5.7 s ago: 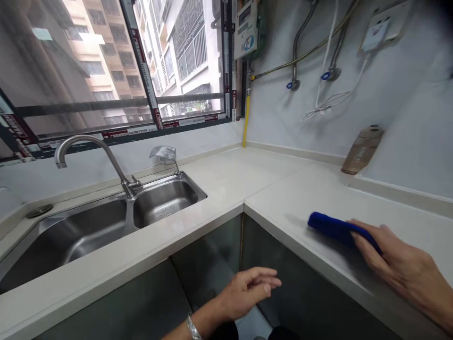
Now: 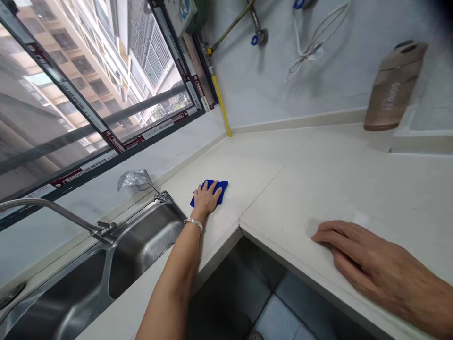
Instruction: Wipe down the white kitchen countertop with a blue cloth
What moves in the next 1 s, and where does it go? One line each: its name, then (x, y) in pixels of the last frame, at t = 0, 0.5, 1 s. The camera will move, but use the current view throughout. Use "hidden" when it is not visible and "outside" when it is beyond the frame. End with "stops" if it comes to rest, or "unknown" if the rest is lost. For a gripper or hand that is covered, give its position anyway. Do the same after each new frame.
blue cloth: hidden (193, 190) (209, 195)

